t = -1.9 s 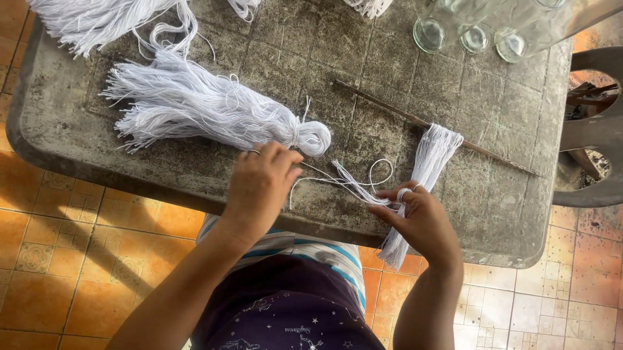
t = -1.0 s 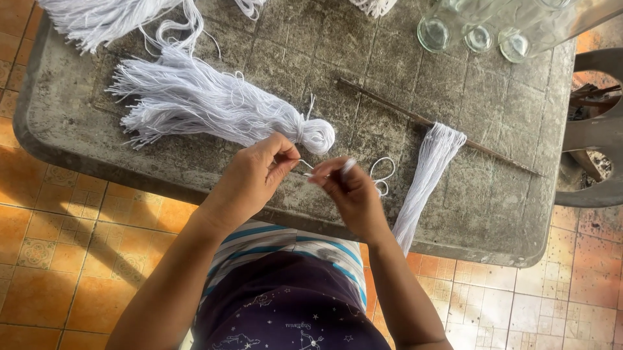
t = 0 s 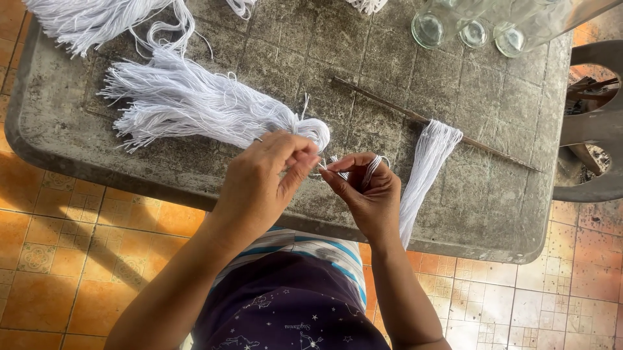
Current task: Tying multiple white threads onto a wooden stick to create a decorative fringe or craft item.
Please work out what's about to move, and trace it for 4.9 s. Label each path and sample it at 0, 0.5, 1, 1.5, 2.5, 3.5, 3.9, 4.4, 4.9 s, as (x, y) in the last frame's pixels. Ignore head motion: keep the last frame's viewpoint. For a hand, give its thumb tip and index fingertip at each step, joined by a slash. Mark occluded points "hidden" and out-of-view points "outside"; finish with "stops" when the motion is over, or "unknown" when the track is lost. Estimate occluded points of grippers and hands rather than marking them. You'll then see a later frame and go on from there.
small bunch of white threads: (368, 170) (368, 170) (422, 160) (418, 156) (377, 194) (369, 180) (375, 170) (358, 169) (364, 168)
left hand: (315, 156)/(314, 149) (321, 154)/(324, 155) (295, 157)/(302, 169) (280, 145)/(285, 142) (340, 192)/(332, 173) (345, 172)/(340, 167) (345, 175)/(345, 172) (325, 154)/(321, 162) (319, 146)/(324, 155)
right hand: (322, 174)/(335, 170) (320, 174)/(334, 171) (441, 133)/(450, 143) (426, 142)/(430, 145) (355, 196)/(356, 195) (352, 182)/(356, 179) (345, 178)/(347, 172) (347, 171)/(344, 169) (340, 171)/(341, 168)

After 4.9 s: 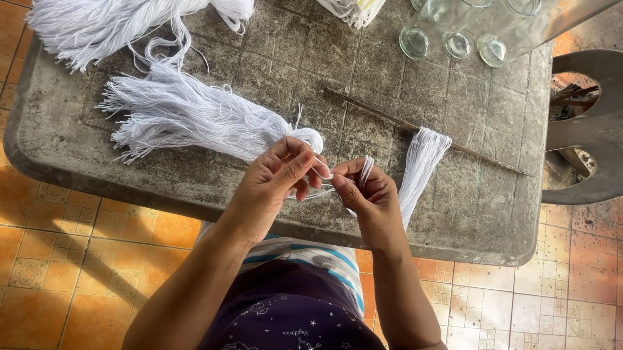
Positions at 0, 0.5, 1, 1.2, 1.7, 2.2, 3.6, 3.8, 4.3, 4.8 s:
small bunch of white threads: (355, 176) (366, 178) (367, 180) (346, 188) (360, 207) (358, 160) (380, 167) (336, 181) (345, 183) (351, 178)
left hand: (311, 155)/(316, 164) (326, 176)/(323, 182) (330, 202)/(326, 208) (321, 187)/(320, 192) (350, 227)/(349, 237) (301, 153)/(294, 149) (304, 173)/(294, 190) (316, 177)/(306, 189) (320, 177)/(317, 181) (325, 181)/(323, 188)
right hand: (332, 179)/(334, 176) (323, 186)/(327, 176) (329, 181)/(341, 186) (342, 190)/(332, 203) (376, 165)/(350, 148) (336, 159)/(338, 158) (355, 180)/(368, 162) (313, 199)/(317, 189) (324, 185)/(319, 197) (338, 186)/(328, 181)

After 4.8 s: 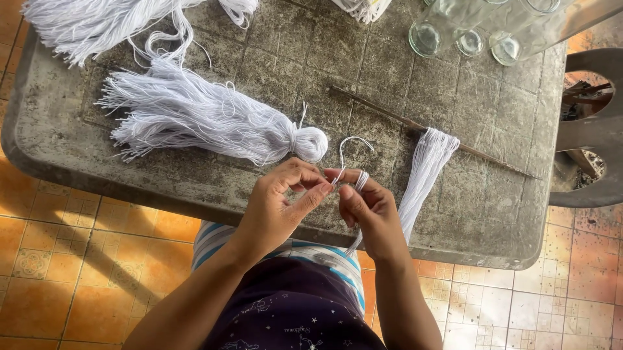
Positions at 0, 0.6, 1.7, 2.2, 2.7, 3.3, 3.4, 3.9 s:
small bunch of white threads: (356, 182) (361, 187) (421, 180) (390, 192) (353, 184) (342, 210) (341, 212) (351, 182)
left hand: (330, 185)/(327, 192) (329, 186)/(328, 191) (260, 170)/(261, 194) (252, 144)/(245, 141) (315, 174)/(313, 170) (319, 207)/(323, 203) (325, 209)/(325, 203) (344, 233)/(338, 234)
right hand: (342, 189)/(332, 182) (335, 192)/(333, 185) (478, 159)/(472, 159) (399, 168)/(396, 170) (323, 190)/(330, 167) (329, 212)/(326, 209) (336, 209)/(336, 207) (345, 180)/(349, 176)

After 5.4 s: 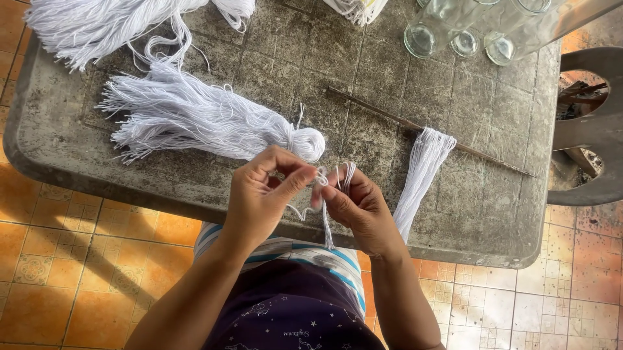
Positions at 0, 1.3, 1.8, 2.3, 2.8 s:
small bunch of white threads: (331, 185) (332, 189) (337, 185) (334, 187) (351, 196)
left hand: (313, 170)/(310, 174) (295, 152)/(300, 161) (322, 174)/(318, 177) (315, 162)/(325, 142) (329, 223)/(317, 246)
right hand: (320, 188)/(320, 186) (326, 182)/(321, 182) (324, 181)/(322, 176) (355, 164)/(332, 169) (394, 145)/(355, 147)

